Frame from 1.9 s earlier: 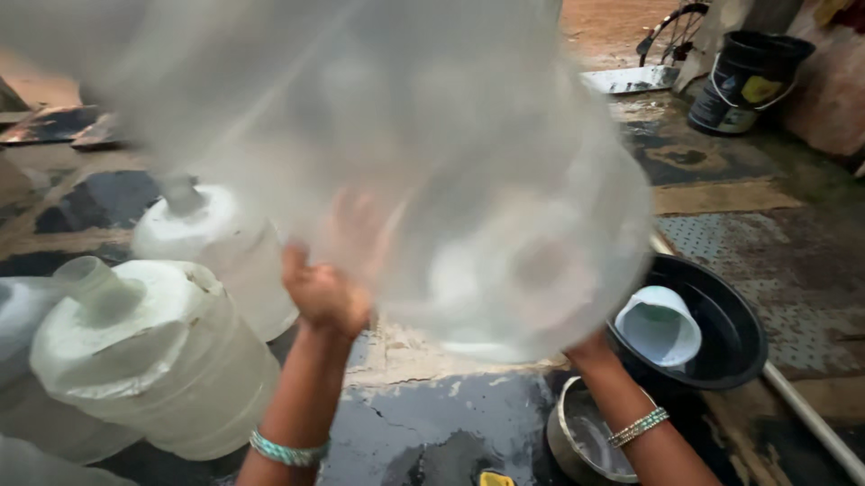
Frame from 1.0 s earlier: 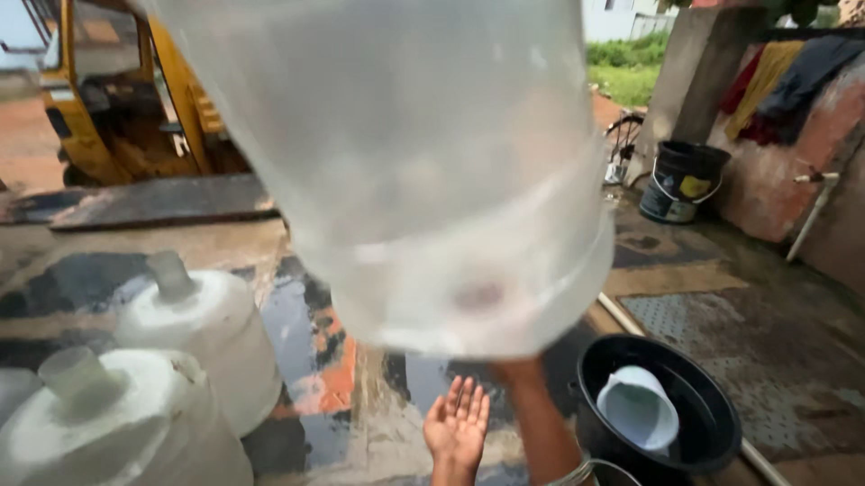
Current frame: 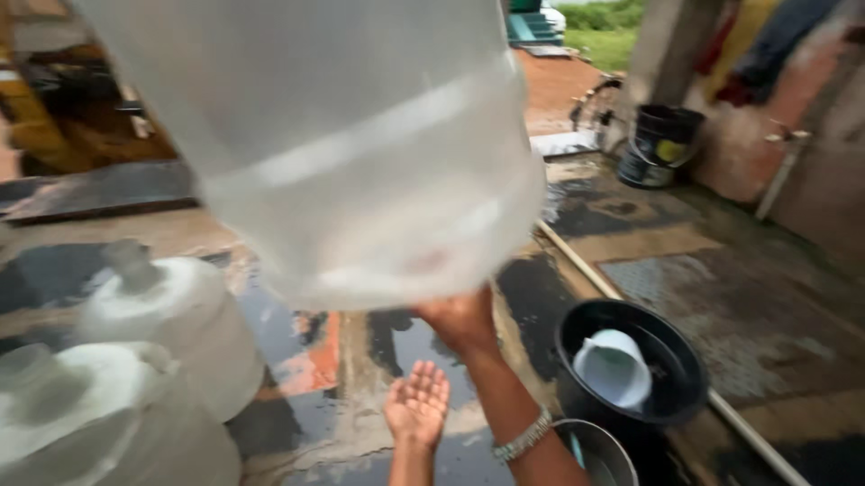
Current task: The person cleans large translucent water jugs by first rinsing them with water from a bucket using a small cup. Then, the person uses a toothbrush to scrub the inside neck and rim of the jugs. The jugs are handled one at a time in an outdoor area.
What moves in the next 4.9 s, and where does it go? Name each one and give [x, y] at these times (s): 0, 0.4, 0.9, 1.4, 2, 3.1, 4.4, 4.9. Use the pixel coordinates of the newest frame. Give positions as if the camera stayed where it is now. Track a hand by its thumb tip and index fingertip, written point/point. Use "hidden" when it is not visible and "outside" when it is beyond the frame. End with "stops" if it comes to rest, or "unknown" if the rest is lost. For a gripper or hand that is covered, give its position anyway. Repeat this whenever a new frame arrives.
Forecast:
clear plastic water jug: [351, 142] [347, 200] [456, 223] [477, 232] [448, 228] outside hidden hidden
left hand: [401, 383]/[421, 367] [411, 390]/[430, 380] [411, 385]/[435, 371] [411, 384]/[434, 367] [414, 388]/[430, 374] [419, 427]/[434, 415] [54, 437]/[78, 403] unknown
right hand: [403, 303]/[422, 278] [392, 361]/[407, 331] [403, 371]/[420, 345] [411, 359]/[426, 336] [412, 354]/[426, 334] outside [485, 457]/[491, 439] outside/[410, 482]

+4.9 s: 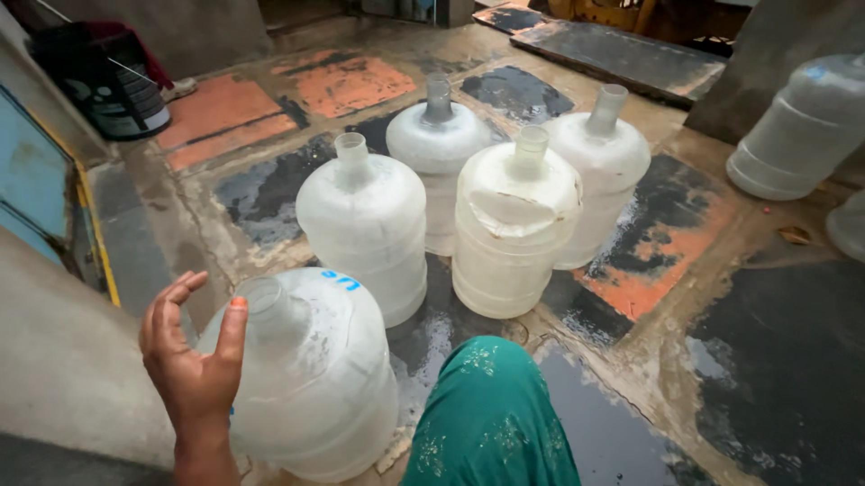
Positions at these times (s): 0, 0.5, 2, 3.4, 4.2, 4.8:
dented yellowish water jug: [511, 227] [511, 227] [794, 463] outside outside outside
left hand: [242, 294]/[208, 274] [563, 161]/[538, 110] [832, 442]/[808, 399] outside outside outside
right hand: [612, 446]/[624, 438] [671, 458]/[685, 456] outside outside outside outside

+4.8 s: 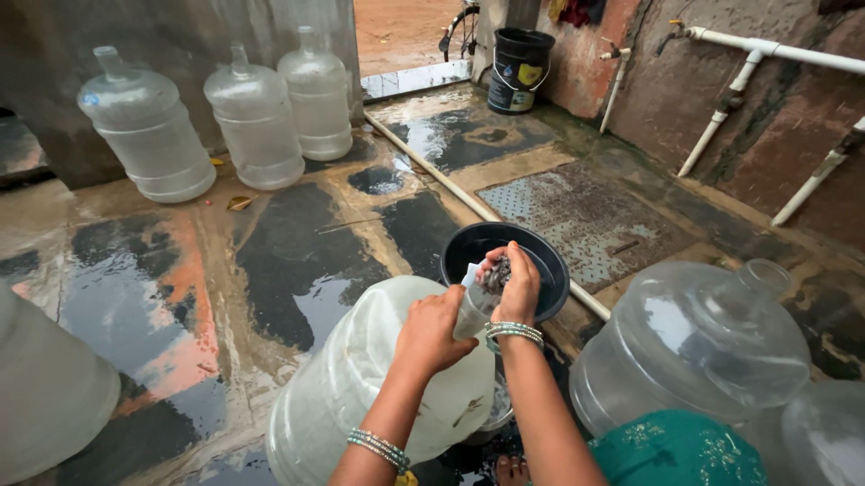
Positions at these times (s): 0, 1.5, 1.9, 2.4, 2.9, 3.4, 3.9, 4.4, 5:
dented yellowish water jug: [378, 385] [315, 369] [308, 368] [307, 370] [306, 373] [306, 377] [318, 374] [352, 367] [384, 381]
handful of gravel: hidden hidden hidden hidden hidden hidden [454, 366] [469, 361] [509, 287]
left hand: [472, 343]/[461, 298] [341, 362]/[327, 312] [326, 371]/[307, 327] [336, 373]/[316, 326] [337, 373]/[315, 321] [339, 373]/[316, 320] [354, 366]/[331, 313] [394, 354]/[378, 303] [471, 348]/[461, 296]
right hand: [516, 245]/[497, 258] [436, 375]/[447, 367] [434, 396]/[454, 372] [431, 405]/[436, 409] [444, 409]/[454, 402] [425, 403]/[428, 415] [457, 348]/[449, 355] [483, 345]/[476, 345] [531, 262]/[517, 267]

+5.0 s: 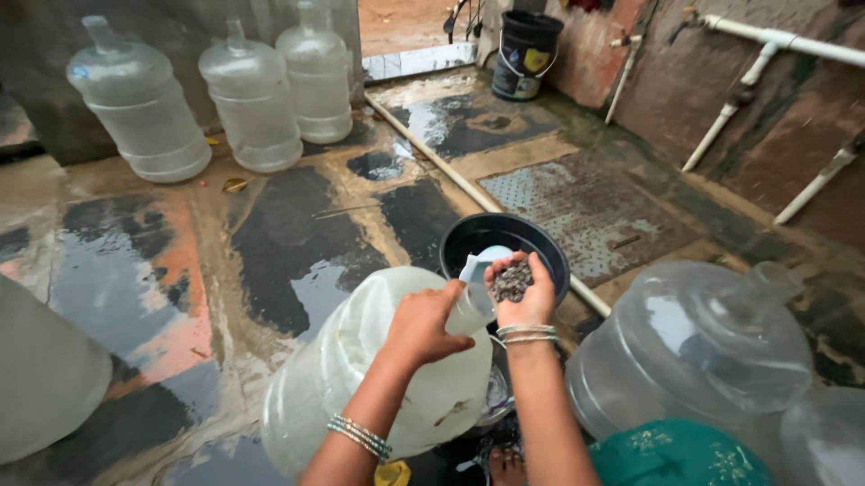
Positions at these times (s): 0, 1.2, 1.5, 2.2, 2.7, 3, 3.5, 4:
dented yellowish water jug: [378, 375] [362, 379] [335, 363] [283, 369] [260, 400] [259, 408] [270, 408] [289, 406]
blue and purple toothbrush: hidden hidden hidden hidden hidden [466, 346] [420, 240] [329, 267]
left hand: [471, 344]/[462, 290] [454, 343]/[442, 290] [372, 345]/[363, 293] [313, 356]/[299, 302] [273, 308]/[259, 296] [249, 288]/[252, 290] [285, 332]/[249, 302] [302, 350]/[275, 303]
right hand: [536, 256]/[522, 260] [544, 254]/[520, 256] [449, 345]/[453, 348] [465, 383]/[470, 381] [477, 358]/[480, 359] [481, 357]/[484, 351] [457, 284]/[451, 263] [367, 277]/[368, 265]

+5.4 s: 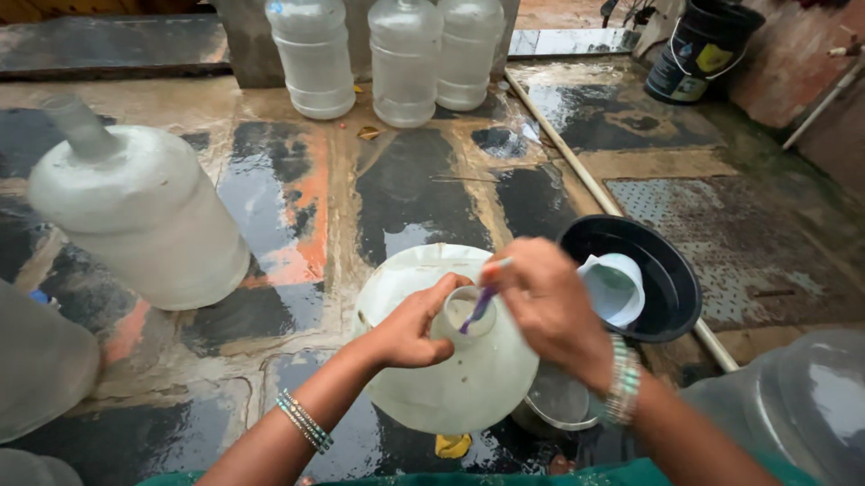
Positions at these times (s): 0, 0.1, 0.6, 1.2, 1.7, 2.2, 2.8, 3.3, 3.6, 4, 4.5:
blue and purple toothbrush: [482, 300] [475, 314] [479, 309] [477, 305] [474, 299] [471, 299] [507, 281] [515, 273] [483, 303] [473, 311] [473, 319]
left hand: [445, 345]/[475, 289] [449, 348]/[477, 284] [445, 346]/[473, 289] [444, 349]/[475, 284] [478, 345]/[474, 281] [476, 346]/[473, 282] [476, 342]/[472, 284] [474, 340]/[467, 279] [475, 344]/[472, 289] stops
right hand: [499, 269]/[499, 285] [481, 272]/[483, 284] [484, 272]/[487, 283] [486, 270]/[487, 282] [485, 264]/[487, 276] [481, 262]/[482, 275] [530, 245]/[519, 261] [542, 249]/[530, 267] [484, 265]/[486, 283] [469, 275]/[475, 290] [466, 290]/[473, 290]

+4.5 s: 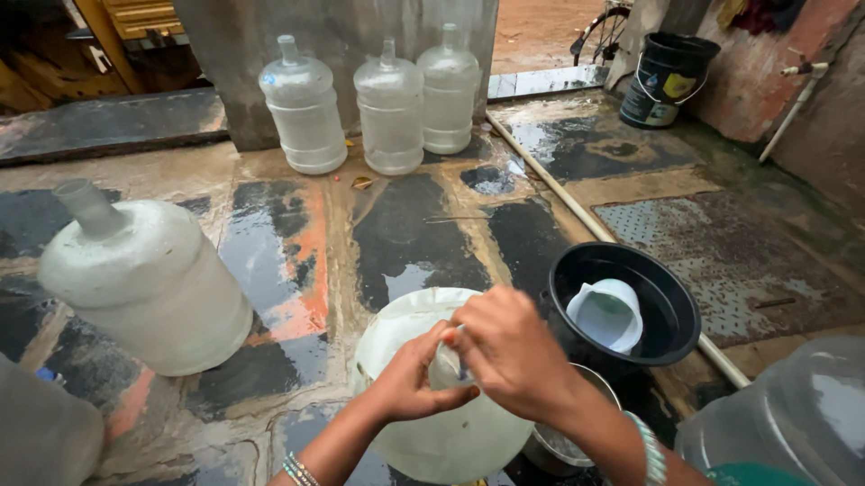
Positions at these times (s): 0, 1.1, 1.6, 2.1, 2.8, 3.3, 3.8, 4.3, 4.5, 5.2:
blue and purple toothbrush: [462, 362] [454, 336] [457, 368] [455, 338] [454, 334] [459, 337] [465, 340] [466, 338] [504, 338] [456, 335]
left hand: [473, 391]/[471, 331] [473, 386]/[459, 329] [457, 410]/[468, 336] [465, 350]/[476, 344] [467, 345]/[477, 347] [465, 353]/[469, 340] [465, 382]/[470, 332] [465, 384]/[468, 332] [462, 394]/[465, 335] [458, 385]/[464, 328]
right hand: [453, 335]/[461, 334] [445, 337]/[458, 335] [454, 338]/[459, 340] [538, 363]/[493, 299] [541, 315]/[535, 287] [451, 342]/[441, 324] [483, 312]/[470, 320] [487, 307]/[476, 316] [535, 301]/[514, 321] [467, 315]/[458, 319]

